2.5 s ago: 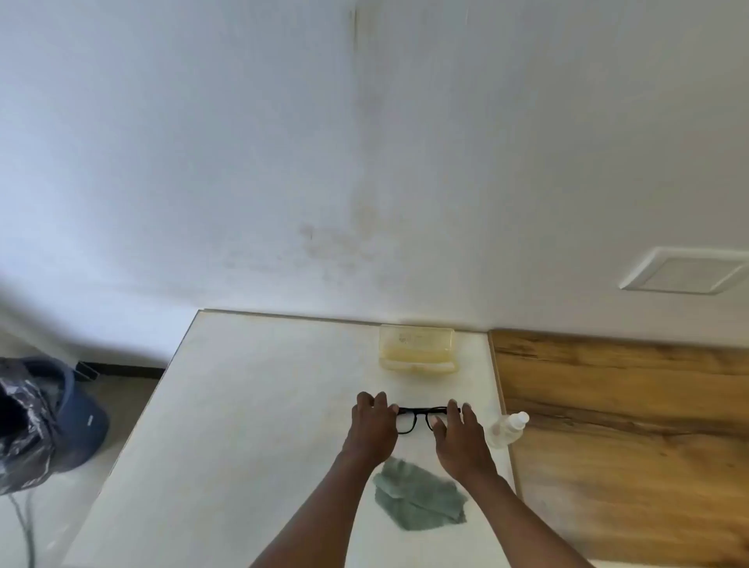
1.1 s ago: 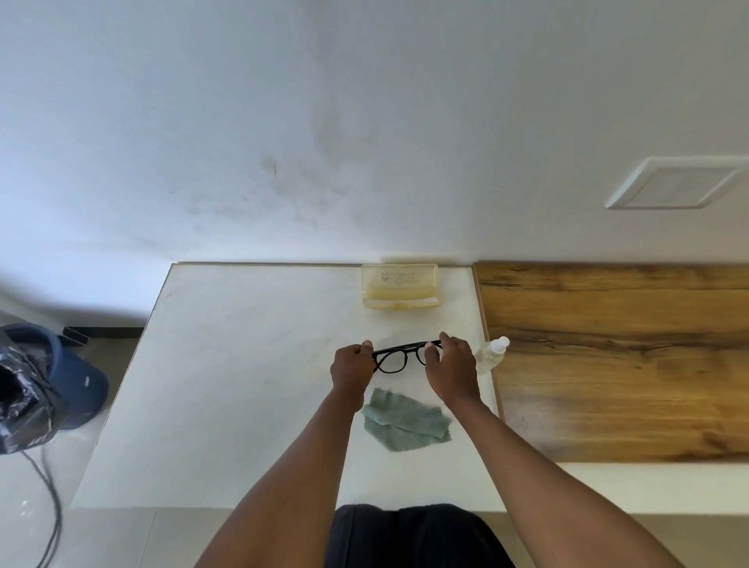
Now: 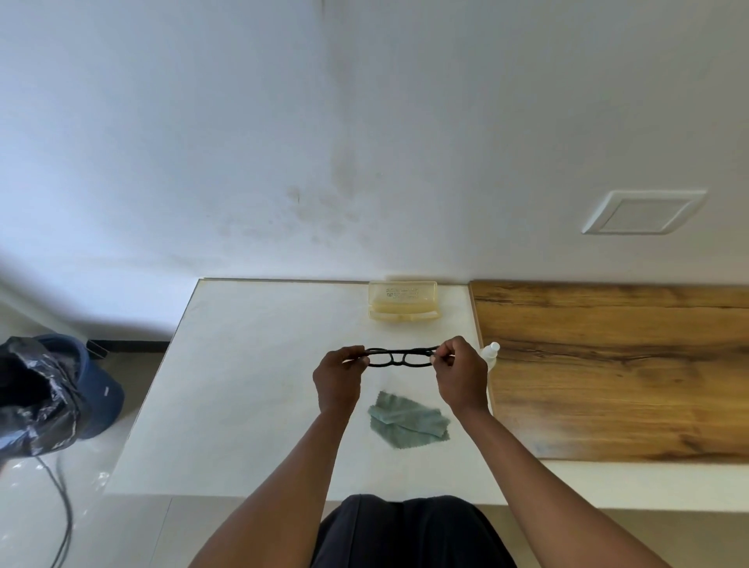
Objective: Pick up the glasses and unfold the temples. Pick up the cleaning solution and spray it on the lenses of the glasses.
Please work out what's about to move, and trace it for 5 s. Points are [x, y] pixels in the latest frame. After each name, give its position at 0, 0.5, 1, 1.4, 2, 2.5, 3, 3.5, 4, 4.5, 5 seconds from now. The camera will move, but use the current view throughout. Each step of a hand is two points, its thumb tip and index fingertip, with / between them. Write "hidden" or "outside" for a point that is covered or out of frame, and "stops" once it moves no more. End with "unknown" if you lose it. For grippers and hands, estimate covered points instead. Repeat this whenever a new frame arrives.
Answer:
black-framed glasses: [399, 357] [406, 358] [399, 357] [400, 356] [401, 354] [400, 359] [412, 345] [418, 336] [408, 343] [408, 344] [413, 339]
left hand: [363, 359]/[363, 351] [368, 359]/[374, 358] [365, 343]/[370, 342] [358, 335]/[362, 337] [356, 335]/[361, 340] [354, 340]/[358, 346] [364, 321]/[362, 311] [375, 334]/[378, 322] [368, 340]/[371, 332] [370, 343]/[373, 335] [374, 339]/[378, 332]
right hand: [441, 359]/[439, 358] [438, 366]/[447, 363] [429, 361]/[437, 352] [429, 360]/[433, 351] [427, 345]/[427, 345] [445, 332]/[446, 342] [452, 318]/[455, 331] [455, 310]/[451, 321] [444, 318]/[442, 330] [462, 382]/[474, 386] [469, 363]/[488, 355]

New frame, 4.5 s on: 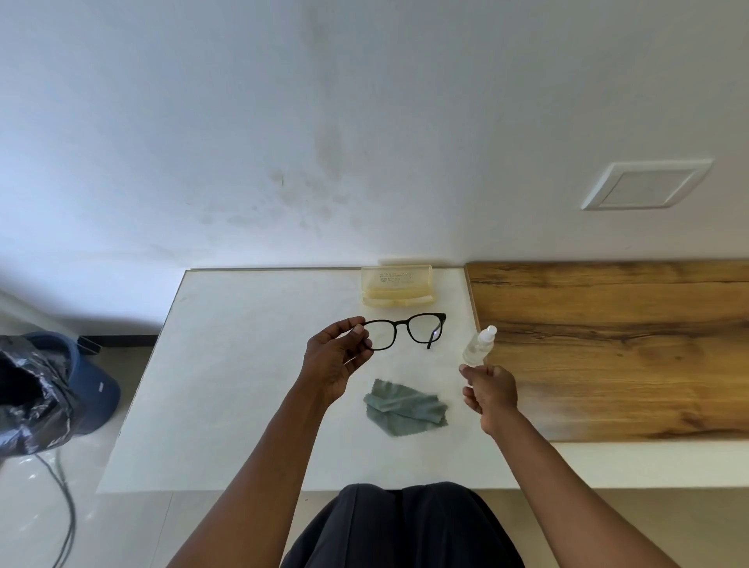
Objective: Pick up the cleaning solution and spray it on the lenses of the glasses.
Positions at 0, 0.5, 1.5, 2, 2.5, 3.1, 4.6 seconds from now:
black-framed glasses: [401, 330] [407, 326] [421, 319] [426, 316] [418, 313] [412, 311] [407, 307]
small clear spray bottle: [479, 347] [479, 343] [424, 358] [410, 354] [441, 343] [465, 337] [473, 351]
left hand: [362, 331]/[365, 322] [366, 327]/[370, 319] [381, 323]/[385, 315] [384, 321]/[388, 312] [376, 318]/[381, 311] [370, 316]/[375, 308] [366, 315]/[372, 308]
right hand: [459, 367]/[471, 371] [465, 348]/[486, 338] [408, 360]/[412, 314] [402, 356]/[401, 313] [433, 345]/[442, 304] [454, 344]/[470, 302] [468, 353]/[485, 340]

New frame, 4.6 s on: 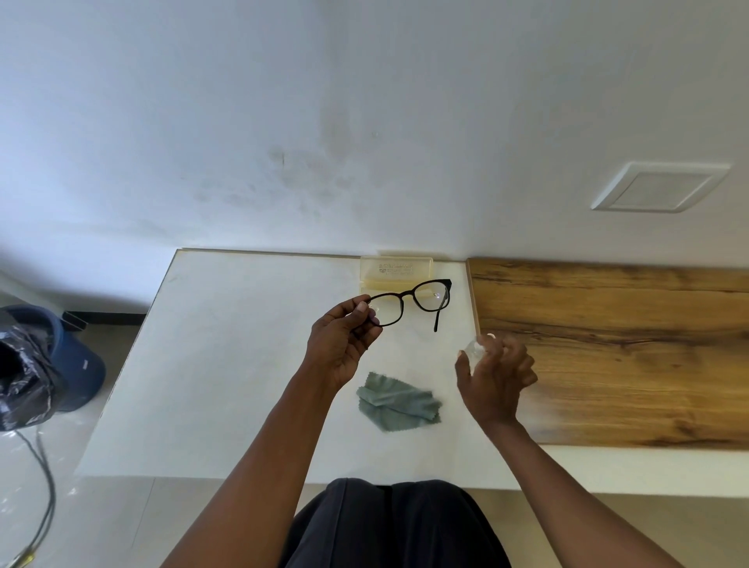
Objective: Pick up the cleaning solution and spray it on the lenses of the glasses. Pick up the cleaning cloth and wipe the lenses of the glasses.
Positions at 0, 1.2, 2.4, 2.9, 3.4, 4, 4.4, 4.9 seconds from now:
black-framed glasses: [407, 301] [404, 318] [417, 319] [418, 315] [415, 311] [416, 310] [422, 314] [420, 317]
green cleaning cloth: [398, 403] [396, 405] [384, 333] [391, 365] [385, 363] [393, 337] [394, 319] [406, 339]
left hand: [365, 306]/[371, 300] [362, 324]/[367, 318] [372, 326]/[382, 321] [370, 320]/[382, 314] [369, 311]/[380, 307] [371, 310]/[382, 306] [376, 312]/[388, 308] [370, 315]/[383, 312]
right hand: [467, 351]/[486, 339] [431, 393]/[432, 397] [390, 351]/[382, 337] [401, 343]/[397, 320] [400, 341]/[407, 324] [392, 346]/[397, 328] [378, 337]/[392, 315] [395, 341]/[410, 324]

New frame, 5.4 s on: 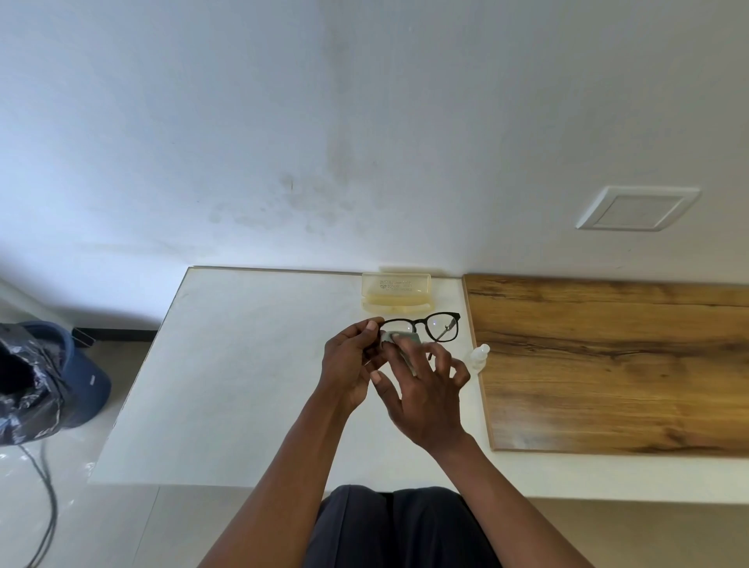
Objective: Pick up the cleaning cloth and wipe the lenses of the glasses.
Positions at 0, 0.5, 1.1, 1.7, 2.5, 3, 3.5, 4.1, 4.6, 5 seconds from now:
black-framed glasses: [419, 328] [416, 328] [417, 328] [412, 331] [401, 329] [402, 331] [400, 336] stops
green cleaning cloth: [400, 341] [405, 330] [395, 343] [420, 352] [421, 351] [430, 329] [426, 361] [425, 363] [427, 346] [423, 361]
left hand: [375, 326]/[387, 322] [369, 326]/[382, 323] [369, 327]/[382, 323] [374, 331]/[374, 325] [361, 331]/[365, 324] [362, 335]/[367, 328] [359, 337]/[364, 331] stops
right hand: [379, 366]/[388, 345] [391, 348]/[403, 330] [390, 368]/[396, 349] [426, 348]/[437, 332] [412, 358]/[429, 344] [404, 351]/[415, 330] [433, 349]/[433, 336] [439, 330]/[435, 327] [434, 361]/[421, 331] [439, 365]/[441, 325]

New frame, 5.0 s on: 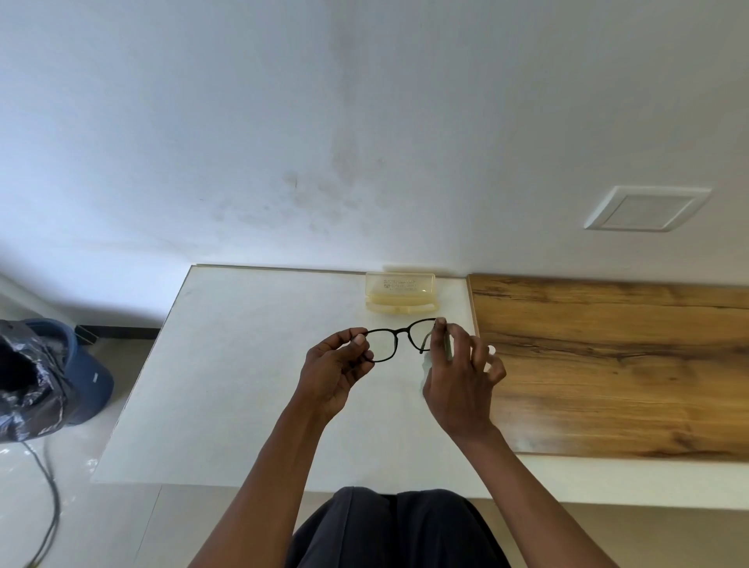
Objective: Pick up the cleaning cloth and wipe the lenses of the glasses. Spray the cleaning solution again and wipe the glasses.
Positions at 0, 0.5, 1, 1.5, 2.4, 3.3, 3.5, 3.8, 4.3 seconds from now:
black-framed glasses: [401, 338] [399, 337] [400, 337] [396, 336] [390, 341] [389, 344] [392, 355] [391, 372] [384, 383]
green cleaning cloth: [428, 362] [421, 373] [433, 344] [415, 371] [414, 379] [418, 394] stops
left hand: [362, 339]/[366, 334] [360, 342]/[364, 335] [362, 338]/[364, 332] [358, 338]/[361, 332] [351, 341]/[355, 335] [352, 347]/[355, 339] [352, 354]/[357, 347] [349, 368]/[354, 361] [344, 376]/[351, 366]
right hand: [444, 366]/[446, 326] [435, 390]/[426, 342] [437, 377]/[429, 323] [448, 389]/[438, 338] [436, 362]/[424, 339] [434, 388]/[431, 378] [446, 357]/[441, 362] [449, 335]/[448, 342] [449, 330]/[448, 326]

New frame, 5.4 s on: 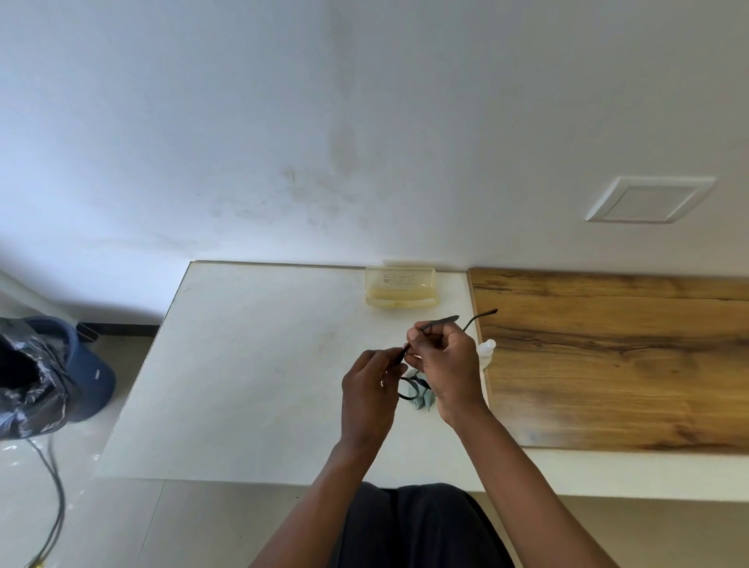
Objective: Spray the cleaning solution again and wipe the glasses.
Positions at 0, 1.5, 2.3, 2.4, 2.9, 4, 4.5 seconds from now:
black-framed glasses: [421, 375] [401, 332] [413, 335] [413, 332] [411, 325] [401, 326] [394, 328]
small clear spray bottle: [485, 354] [461, 353] [421, 395] [419, 393] [411, 384] [471, 356] [479, 370]
left hand: [396, 364]/[404, 348] [357, 334]/[358, 327] [367, 330]/[368, 321] [368, 331]/[369, 322] [366, 335]/[368, 326] [356, 329]/[356, 320] [353, 330]/[352, 323]
right hand: [410, 331]/[412, 329] [443, 358]/[470, 336] [393, 382]/[405, 341] [392, 380]/[402, 340] [386, 371]/[398, 332] [462, 354]/[482, 313] [468, 378]/[485, 350]

